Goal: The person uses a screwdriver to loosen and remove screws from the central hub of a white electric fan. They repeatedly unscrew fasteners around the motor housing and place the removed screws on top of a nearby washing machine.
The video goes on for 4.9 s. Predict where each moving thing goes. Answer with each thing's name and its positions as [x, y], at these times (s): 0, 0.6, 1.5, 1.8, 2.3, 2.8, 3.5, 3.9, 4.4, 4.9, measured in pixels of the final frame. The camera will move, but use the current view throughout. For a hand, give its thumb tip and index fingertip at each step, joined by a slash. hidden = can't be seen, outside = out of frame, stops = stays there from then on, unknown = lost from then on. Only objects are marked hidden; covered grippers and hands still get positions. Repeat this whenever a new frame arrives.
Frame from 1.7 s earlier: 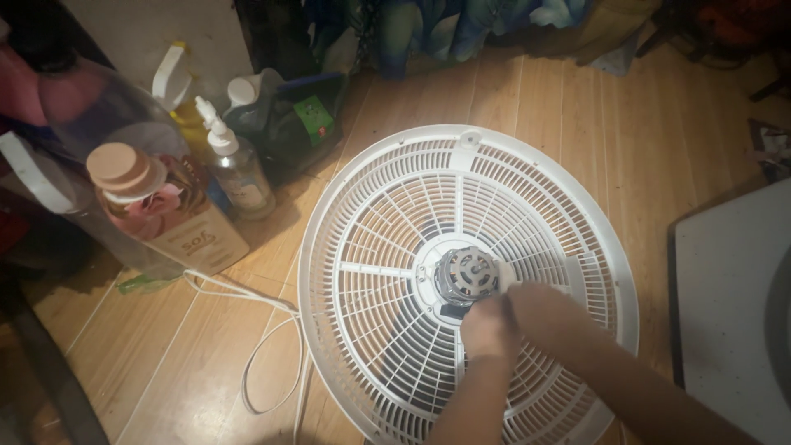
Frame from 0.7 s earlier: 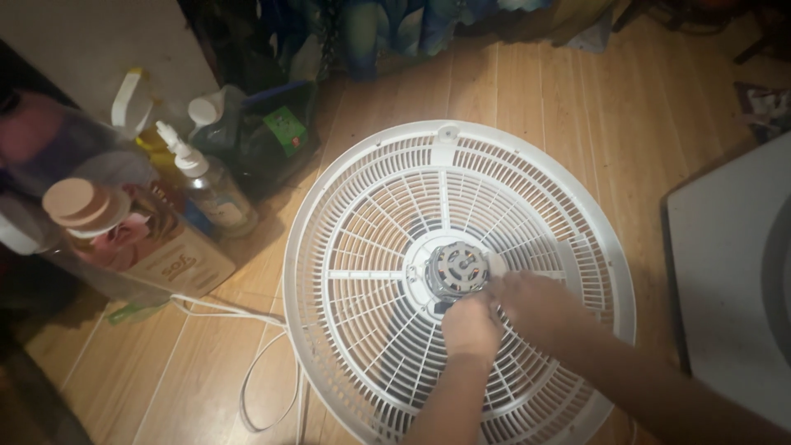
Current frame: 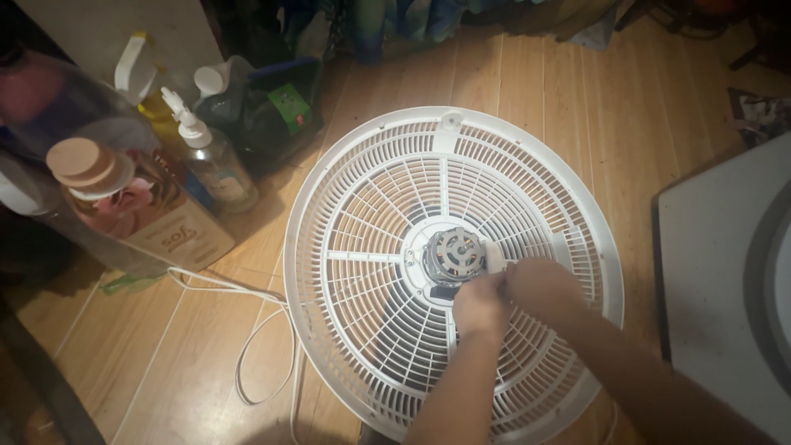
black-handled screwdriver: [503, 288] [499, 271] [485, 267] [509, 266] [495, 249] [481, 233] hidden hidden [517, 277] [542, 304]
left hand: [509, 277]/[509, 276] [467, 346]/[467, 304] [456, 323]/[457, 293] [459, 321]/[460, 297] [432, 282]/[434, 278] [406, 256]/[398, 260] [387, 277]/[390, 279] [404, 279]/[409, 282] [443, 303]/[455, 285] [471, 274]/[464, 228]
right hand: [511, 280]/[520, 289] [516, 276]/[514, 275] [502, 273]/[504, 271] [505, 265]/[512, 266] [494, 249]/[497, 250] [478, 232]/[483, 236] [485, 257]/[487, 259] [496, 275]/[498, 277] [512, 267]/[498, 275] [529, 311]/[513, 288]

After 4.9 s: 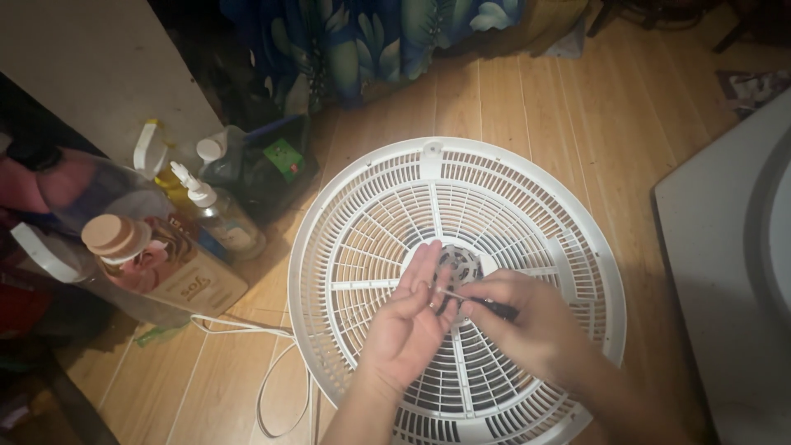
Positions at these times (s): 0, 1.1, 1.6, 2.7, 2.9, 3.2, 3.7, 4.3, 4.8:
black-handled screwdriver: [484, 304] [469, 296] [498, 307] [473, 327] [474, 326] [472, 321] [469, 314] [467, 308] [469, 303]
small metal screw: hidden [434, 294] [471, 325] hidden hidden hidden hidden hidden hidden
left hand: [424, 280]/[426, 244] [418, 272]/[413, 229] [460, 287]/[472, 281] [462, 318]/[472, 316] [464, 312]/[475, 311] [467, 317]/[478, 310] [464, 329]/[454, 318] [467, 310]/[462, 303] [465, 311]/[465, 302]
right hand: [473, 310]/[462, 292] [460, 303]/[450, 292] [487, 308]/[491, 304] [469, 324]/[467, 317] [472, 322]/[474, 319] [476, 319]/[486, 314] [476, 304]/[486, 302] [471, 311]/[485, 300] [474, 303]/[476, 292]

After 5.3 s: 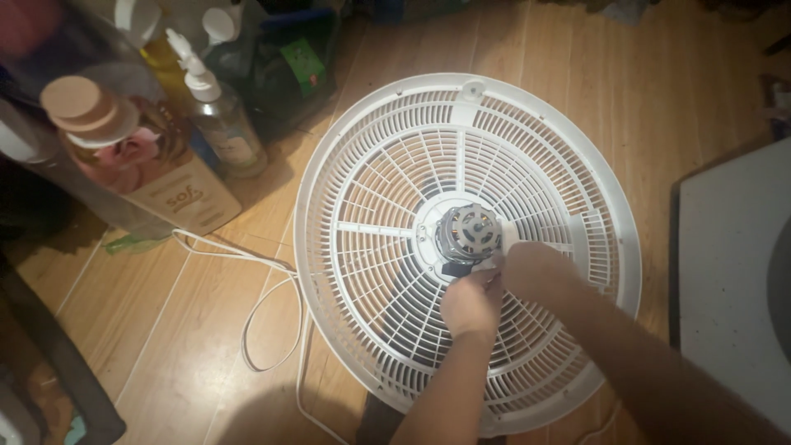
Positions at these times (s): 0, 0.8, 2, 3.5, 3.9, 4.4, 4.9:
black-handled screwdriver: [497, 274] [505, 276] [507, 282] hidden [502, 272] [515, 272] hidden
left hand: [501, 275]/[498, 269] [506, 284]/[498, 269] [498, 301]/[496, 275] [482, 297]/[485, 263] [480, 296]/[485, 263] [484, 299]/[487, 260] [486, 293]/[488, 258]
right hand: [504, 264]/[514, 265] [528, 284]/[529, 285] [531, 290]/[532, 287] [524, 273]/[521, 273] stops

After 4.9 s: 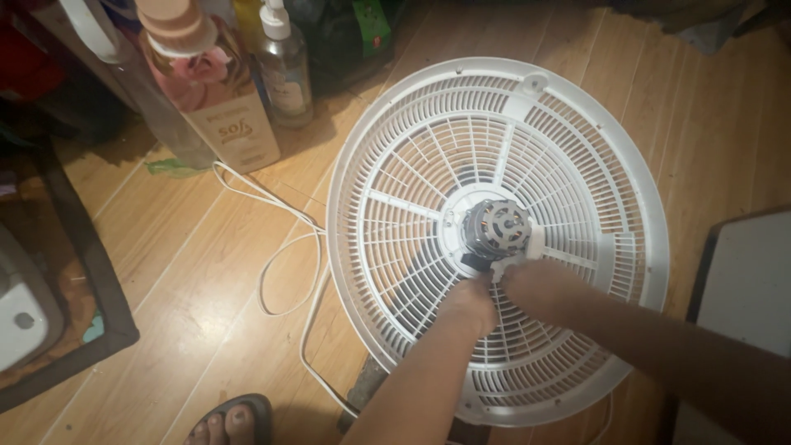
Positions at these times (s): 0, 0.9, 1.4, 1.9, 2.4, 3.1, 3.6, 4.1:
black-handled screwdriver: hidden hidden [503, 280] [471, 281] [482, 282] [489, 295] [481, 291] [486, 285]
left hand: [483, 304]/[488, 268] [473, 286]/[471, 272] [480, 290]/[481, 271] [472, 285]/[477, 281] [473, 286]/[471, 294] [477, 285]/[470, 298] [481, 295]/[477, 294] [476, 292]/[473, 284]
right hand: [520, 290]/[518, 289] [502, 279]/[500, 275] [510, 289]/[510, 290] [486, 293]/[486, 293] [489, 286]/[496, 291] [493, 302]/[500, 306] [490, 296]/[496, 296] [488, 284]/[497, 287]

